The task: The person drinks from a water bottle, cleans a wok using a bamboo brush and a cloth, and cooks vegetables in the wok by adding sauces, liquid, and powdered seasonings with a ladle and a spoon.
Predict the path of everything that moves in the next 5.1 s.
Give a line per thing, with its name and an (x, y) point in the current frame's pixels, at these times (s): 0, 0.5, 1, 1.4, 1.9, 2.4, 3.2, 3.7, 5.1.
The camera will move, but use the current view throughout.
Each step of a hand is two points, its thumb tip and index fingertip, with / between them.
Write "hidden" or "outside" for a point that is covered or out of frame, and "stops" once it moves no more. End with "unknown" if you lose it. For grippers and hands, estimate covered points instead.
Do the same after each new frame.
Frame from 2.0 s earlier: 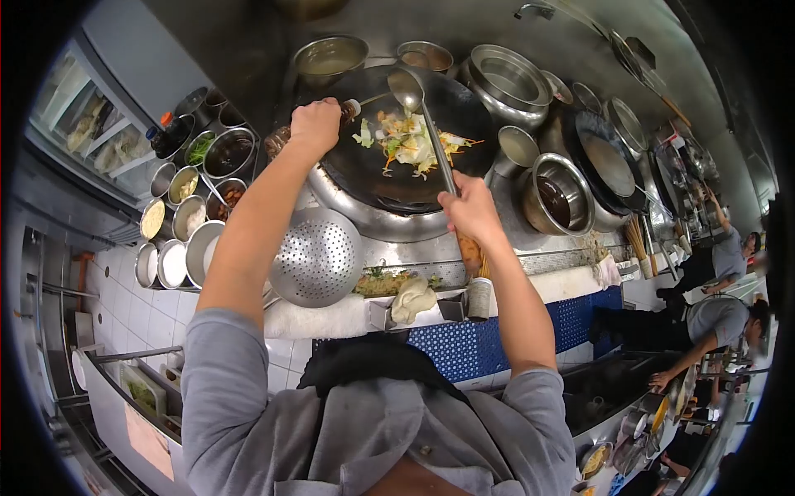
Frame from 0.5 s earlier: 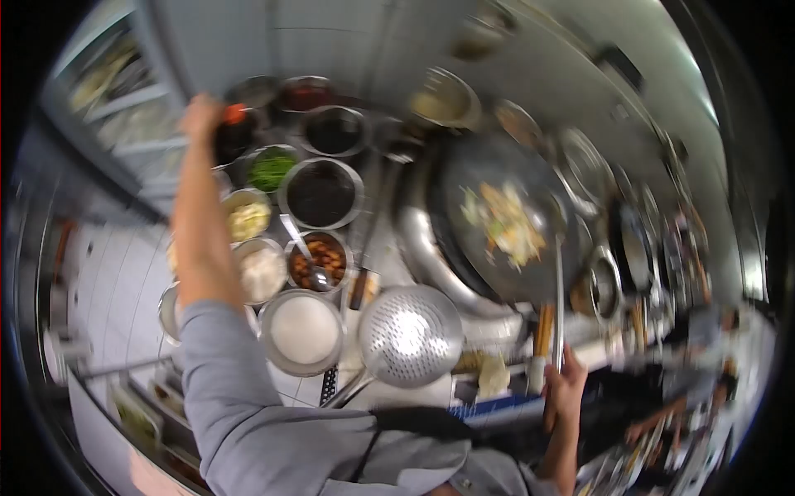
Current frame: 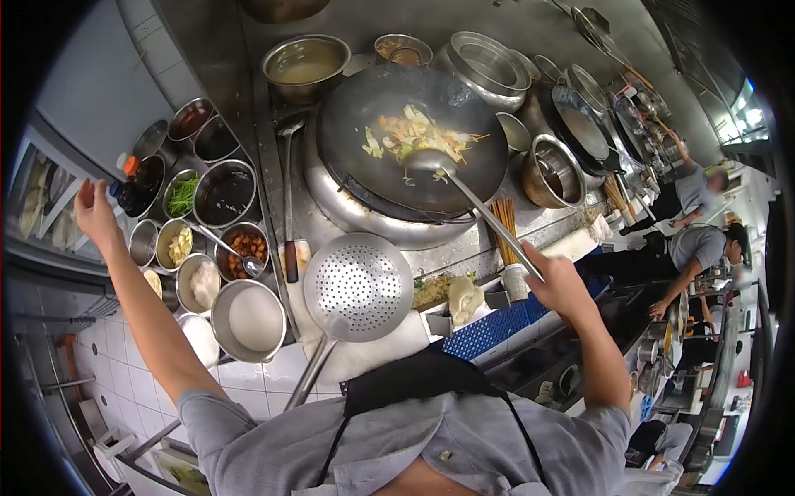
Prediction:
long steel ladle with wooden handle: (482, 208) (509, 199) (514, 210) (498, 173) (508, 195) (494, 214) (550, 263) (529, 240) (484, 124)
crumpled cream cloth: (466, 299) (466, 299) (466, 299) (466, 299) (472, 302) (448, 306) (438, 214) (448, 263) (411, 279)
large black wok: (414, 139) (414, 139) (414, 139) (414, 139) (414, 139) (414, 139) (420, 145) (430, 173) (418, 142)
left hand: (100, 181)/(88, 178) (401, 404)/(397, 385) (496, 317)/(488, 310) (503, 307)/(494, 303) (506, 320)/(500, 316) (471, 314)/(455, 297) (445, 206)/(452, 207) (454, 256)/(465, 252) (427, 269)/(422, 257)
right hand: (532, 278)/(527, 247) (517, 234)/(508, 225) (559, 253)/(549, 225) (527, 207)/(520, 180) (543, 224)/(531, 203) (528, 252)/(512, 224) (595, 318)/(584, 283) (554, 288)/(551, 250) (514, 175)/(504, 156)

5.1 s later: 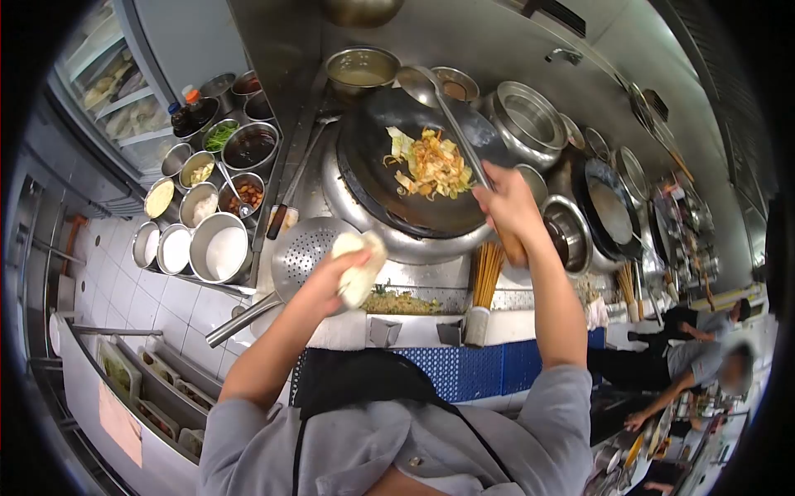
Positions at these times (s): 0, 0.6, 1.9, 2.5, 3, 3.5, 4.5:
long steel ladle with wooden handle: (462, 140) (463, 129) (413, 80) (493, 158) (538, 151) (534, 136) (556, 142)
crumpled cream cloth: (358, 265) (260, 388) (249, 358) (422, 331) stops
left hand: (364, 252)/(371, 246) (258, 375)/(262, 360) (234, 354)/(244, 337) (419, 348)/(434, 319) (420, 330)/(424, 298) (236, 381)/(234, 377) (284, 374)/(279, 366)
right hand: (479, 193)/(479, 178) (474, 159)/(475, 138) (438, 84)/(415, 87) (499, 208)/(505, 187) (533, 186)/(532, 185) (541, 138)/(540, 141) (545, 169)/(543, 169)

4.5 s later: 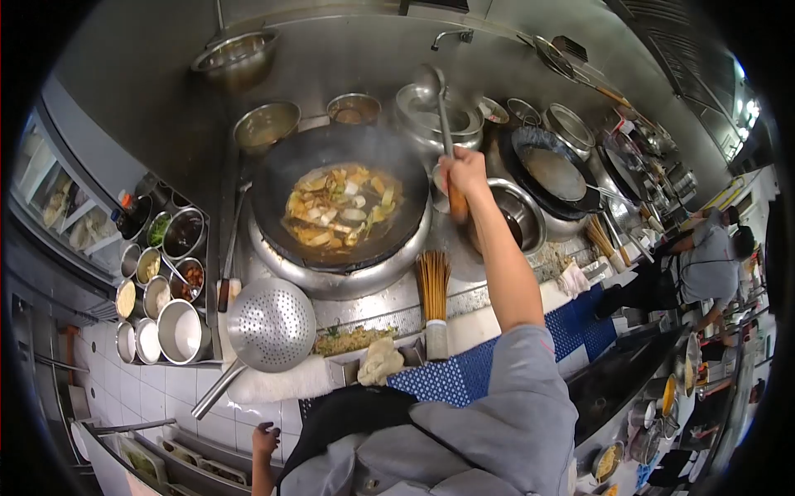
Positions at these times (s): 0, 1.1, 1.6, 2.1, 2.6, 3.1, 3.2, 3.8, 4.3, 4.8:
long steel ladle with wooden handle: (445, 129) (439, 176) (236, 301) (180, 295) (175, 306) (170, 299) (171, 298) (238, 297) (320, 244) (319, 227)
left hand: (277, 431)/(272, 424) (267, 432)/(265, 421) (233, 444)/(233, 441) (209, 417)/(209, 412) (211, 432)/(210, 426) (213, 424)/(213, 418) (211, 422)/(211, 417) (216, 431)/(217, 423) (184, 408)/(185, 405) (101, 324)/(101, 322)
right hand: (442, 161)/(441, 162) (446, 222)/(454, 194) (263, 370)/(266, 342) (195, 337)/(199, 312) (185, 338)/(187, 318) (183, 338)/(187, 317) (185, 335)/(189, 318) (261, 366)/(268, 341) (336, 275)/(338, 264) (339, 297)/(344, 260)

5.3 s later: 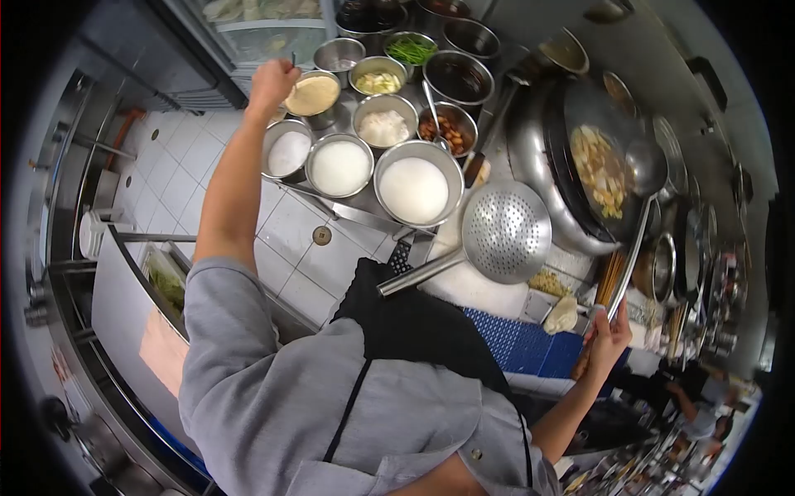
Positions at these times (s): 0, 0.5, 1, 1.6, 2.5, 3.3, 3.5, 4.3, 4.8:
long steel ladle with wooden handle: (634, 248) (633, 239) (628, 239) (617, 251) (636, 231) (580, 208) (499, 174) (405, 145) (454, 168)
small metal spoon: (293, 68) (298, 71) (308, 66) (302, 54) (293, 48) (287, 61) (281, 60) (288, 41) (267, 68)
left hand: (299, 69)/(289, 71) (305, 54)/(298, 55) (316, 52)/(306, 51) (301, 51)/(298, 49) (289, 55)/(288, 51) (288, 54)/(282, 53) (272, 54)/(270, 52) (275, 46)/(275, 41) (238, 69)/(238, 69)
right hand: (602, 309)/(620, 291) (601, 294)/(620, 275) (590, 305)/(613, 286) (586, 305)/(609, 284) (624, 275)/(639, 256) (559, 307)/(575, 275) (505, 253)/(506, 213) (454, 184)/(420, 171) (500, 229)/(468, 203)

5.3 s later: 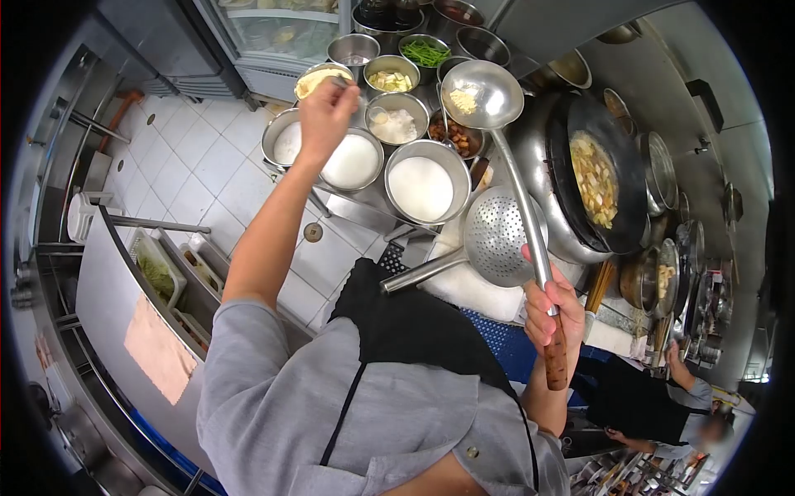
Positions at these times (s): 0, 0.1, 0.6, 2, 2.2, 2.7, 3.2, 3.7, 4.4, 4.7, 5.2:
long steel ladle with wooden handle: (522, 198) (524, 199) (525, 190) (499, 211) (496, 214) (501, 219) (487, 234) (623, 245) (636, 242) (635, 227) (641, 253)
small metal spoon: (342, 84) (360, 90) (386, 94) (319, 132) (317, 147) (333, 153) (390, 117) (333, 168) (327, 171) stops
left hand: (352, 88)/(354, 87) (370, 96)/(370, 93) (394, 98)/(392, 92) (303, 116)/(300, 113) (308, 135)/(303, 131) (323, 139)/(322, 141) (381, 109)/(377, 101) (324, 166)/(317, 164) (288, 240)/(285, 236) (327, 315)/(321, 310) (383, 313)/(380, 308)
right hand: (555, 283)/(529, 250) (554, 284)/(531, 252) (553, 293)/(535, 259) (538, 292)/(516, 260) (534, 294)/(513, 263) (534, 305)/(513, 270) (526, 310)/(502, 277) (606, 300)/(615, 272) (627, 274)/(633, 255) (629, 249)/(628, 233) (632, 282)/(642, 264)

